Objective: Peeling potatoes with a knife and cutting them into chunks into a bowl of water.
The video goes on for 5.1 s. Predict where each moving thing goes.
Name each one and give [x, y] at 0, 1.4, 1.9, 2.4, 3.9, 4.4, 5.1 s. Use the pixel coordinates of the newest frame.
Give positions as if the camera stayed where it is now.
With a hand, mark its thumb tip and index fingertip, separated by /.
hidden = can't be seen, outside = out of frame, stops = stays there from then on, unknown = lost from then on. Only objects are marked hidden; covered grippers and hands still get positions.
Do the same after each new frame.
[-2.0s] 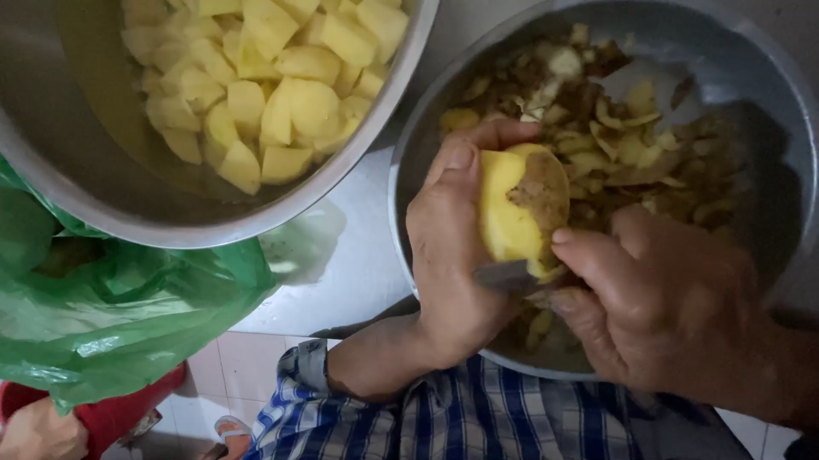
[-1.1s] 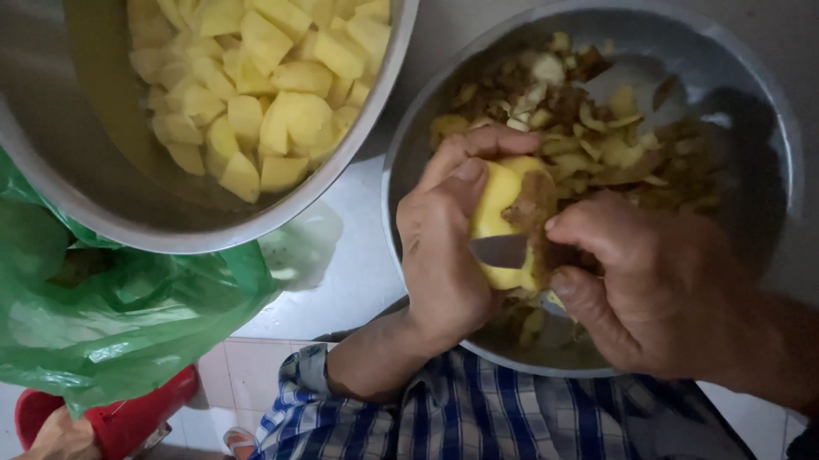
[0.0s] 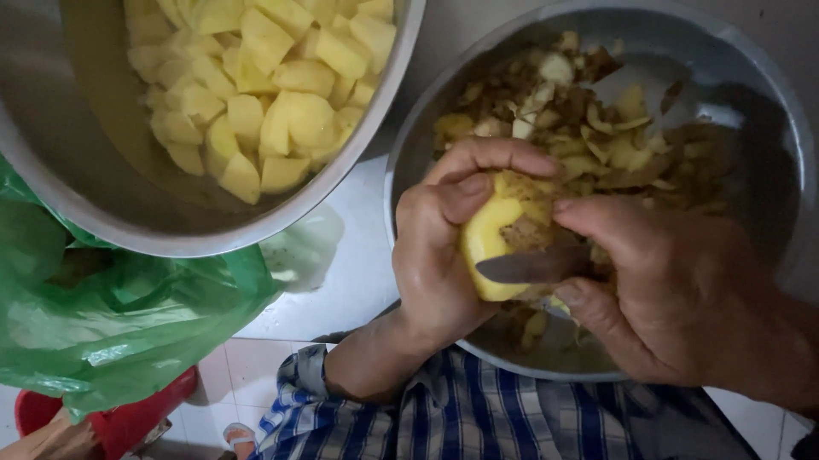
partly peeled potato: [508, 235] [524, 225] [494, 229] [495, 220] [491, 236] [499, 236] [527, 254]
small knife: [553, 264] [572, 243] [536, 284] [535, 273] [536, 256] [535, 254] [557, 264]
left hand: [472, 195]/[535, 165] [475, 167]/[542, 122] [402, 214]/[499, 150] [403, 184]/[509, 147] [403, 203]/[491, 155] [411, 190]/[509, 155] [481, 227]/[542, 167]
right hand: [568, 281]/[579, 208] [603, 274]/[599, 189] [559, 303]/[556, 232] [559, 295]/[560, 213] [548, 278]/[554, 216] [564, 269]/[562, 208] [575, 282]/[592, 226]

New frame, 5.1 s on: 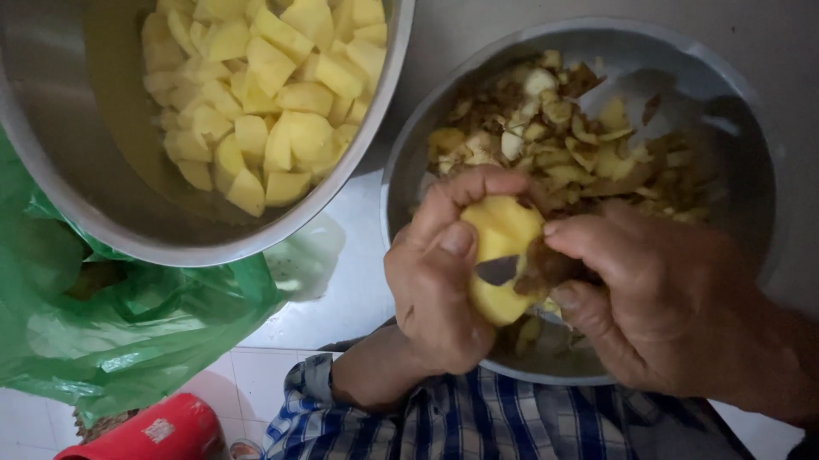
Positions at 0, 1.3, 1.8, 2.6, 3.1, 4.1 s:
partly peeled potato: [503, 258] [463, 223] [479, 236] [498, 251] [491, 199] [476, 199]
small knife: [537, 268] [504, 285] [522, 276] [542, 260] [590, 181] [589, 212]
left hand: [459, 234]/[514, 178] [427, 180]/[484, 149] [440, 191]/[491, 160] [472, 204]/[539, 179] [434, 135]/[507, 111] [405, 127]/[499, 115]
right hand: [556, 286]/[566, 232] [535, 299]/[517, 240] [535, 292]/[538, 232] [568, 279]/[565, 225] [619, 230]/[586, 153] [619, 247]/[630, 130]

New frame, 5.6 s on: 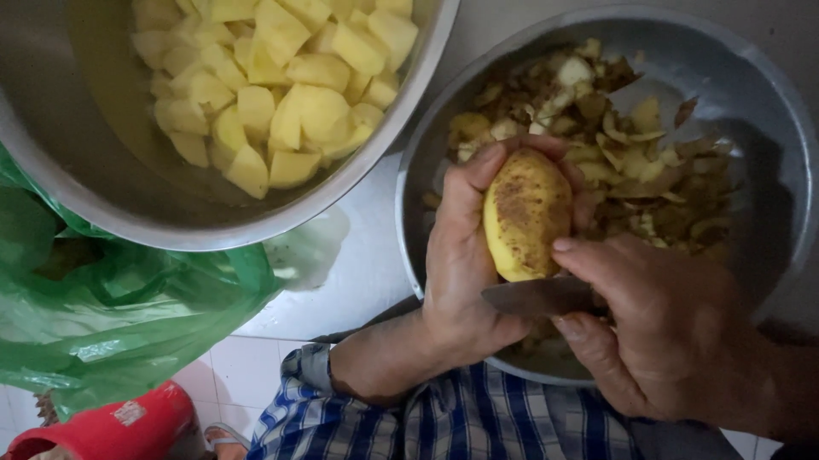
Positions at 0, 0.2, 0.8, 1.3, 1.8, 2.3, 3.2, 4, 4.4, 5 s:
partly peeled potato: [527, 215] [525, 216] [517, 213] [523, 224] [524, 226] [540, 242] [552, 248] [562, 250] [574, 250] [595, 284]
small knife: [557, 295] [554, 295] [543, 287] [541, 289] [543, 276] [556, 272] [571, 256] [578, 288] [580, 275] [598, 306]
left hand: [554, 234]/[510, 158] [562, 226]/[511, 158] [475, 171]/[534, 143] [543, 214]/[523, 165] [558, 215]/[519, 163] [509, 190]/[574, 167] [527, 198]/[597, 186] [534, 177]/[594, 174] [545, 188]/[610, 177] [570, 240]/[636, 228]
right hand: [566, 312]/[569, 245] [567, 311]/[563, 251] [554, 302]/[556, 255] [559, 305]/[560, 238] [563, 299]/[560, 242] [580, 296]/[586, 235] [602, 280]/[603, 221] [591, 307]/[627, 210] [596, 293]/[612, 219] [620, 328]/[639, 254]

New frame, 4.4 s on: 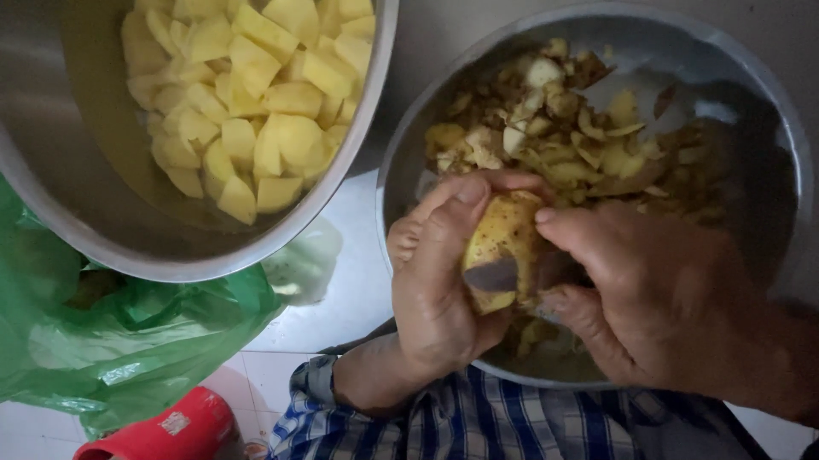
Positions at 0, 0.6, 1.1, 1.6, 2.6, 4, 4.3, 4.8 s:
partly peeled potato: [504, 252] [520, 282] [533, 300] [512, 291] [527, 284] [515, 288] [525, 285] [533, 280]
small knife: [534, 273] [545, 301] [578, 260] [584, 345] [559, 307] [573, 342] [559, 317] [639, 246]
left hand: [471, 198]/[526, 182] [496, 243]/[549, 227] [501, 284]/[564, 236] [481, 310]/[510, 237] [494, 300]/[534, 243] [508, 345]/[518, 259] [529, 355]/[529, 256] [478, 311]/[554, 209]
right hand: [552, 289]/[555, 217] [571, 320]/[573, 249] [615, 309]/[582, 240] [614, 369]/[597, 272] [586, 332]/[578, 266] [600, 372]/[575, 286] [593, 342]/[589, 273] [664, 293]/[640, 204]

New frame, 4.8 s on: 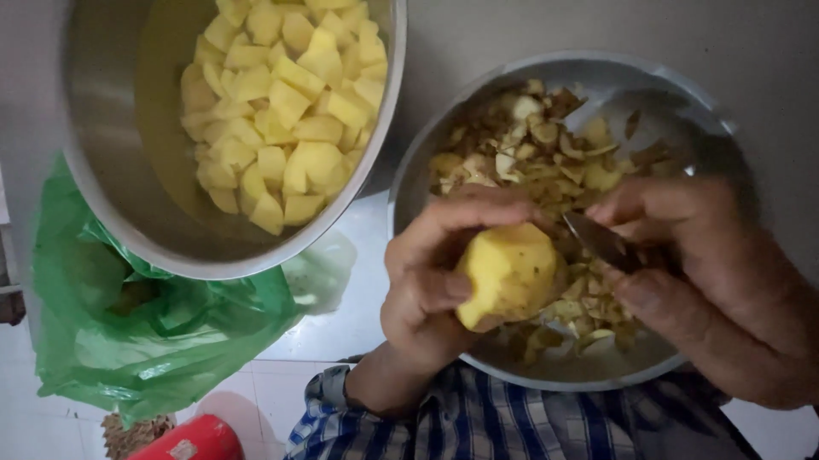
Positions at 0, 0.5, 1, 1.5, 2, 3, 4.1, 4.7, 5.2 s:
partly peeled potato: [508, 275] [483, 259] [500, 273] [512, 279] [479, 228] [487, 219] [470, 225] [466, 234] [474, 244]
small knife: [610, 248] [683, 279] [660, 314] [617, 283] [538, 317] [514, 282] [510, 284] [508, 296] [516, 281]
left hand: [459, 303]/[525, 212] [490, 317]/[495, 192] [514, 322]/[500, 208] [522, 319]/[500, 200] [451, 195]/[513, 157] [441, 185]/[498, 157] [433, 206]/[465, 168] [431, 200]/[476, 174] [440, 205]/[488, 184]
right hand: [635, 291]/[610, 210] [647, 276]/[639, 217] [661, 339]/[626, 265] [636, 312]/[591, 208] [559, 334]/[555, 255] [524, 296]/[534, 233] [533, 298]/[534, 262] [526, 313]/[523, 250] [528, 296]/[530, 258]

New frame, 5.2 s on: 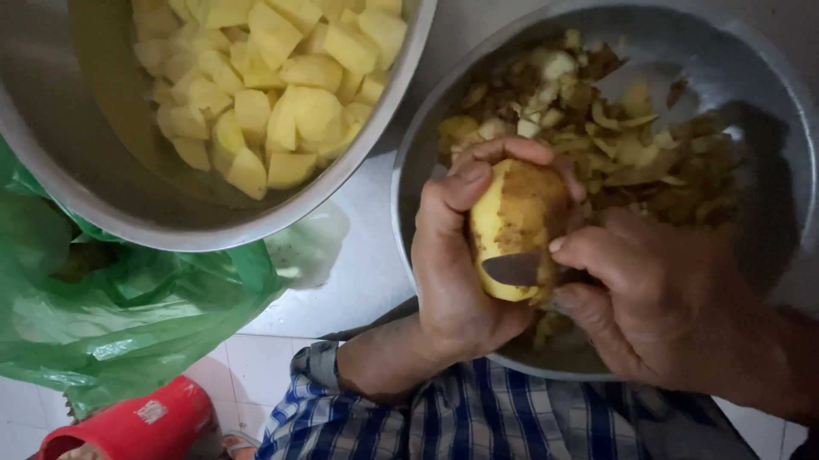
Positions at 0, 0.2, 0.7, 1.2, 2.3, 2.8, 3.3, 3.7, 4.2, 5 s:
partly peeled potato: [518, 229] [520, 235] [532, 244] [541, 260] [564, 249] [581, 263] [579, 265] [520, 208] [517, 214] [536, 247]
small knife: [548, 271] [555, 279] [565, 274] [580, 269] [588, 276] [592, 289] [630, 228] [557, 300] [545, 282] [571, 264]
left hand: [480, 179]/[545, 158] [479, 184]/[557, 162] [578, 254]/[511, 202] [511, 209]/[584, 196] [523, 186]/[595, 182] [534, 210]/[603, 201] [547, 211]/[601, 191] [471, 161]/[534, 135] [471, 180]/[526, 149] [496, 198]/[561, 180]
right hand: [559, 289]/[568, 247] [579, 296]/[586, 213] [571, 291]/[586, 234] [596, 292]/[609, 219] [599, 292]/[616, 204] [592, 312]/[629, 220] [651, 281]/[630, 227] [576, 314]/[587, 243] [560, 300]/[566, 241] [595, 286]/[596, 220]

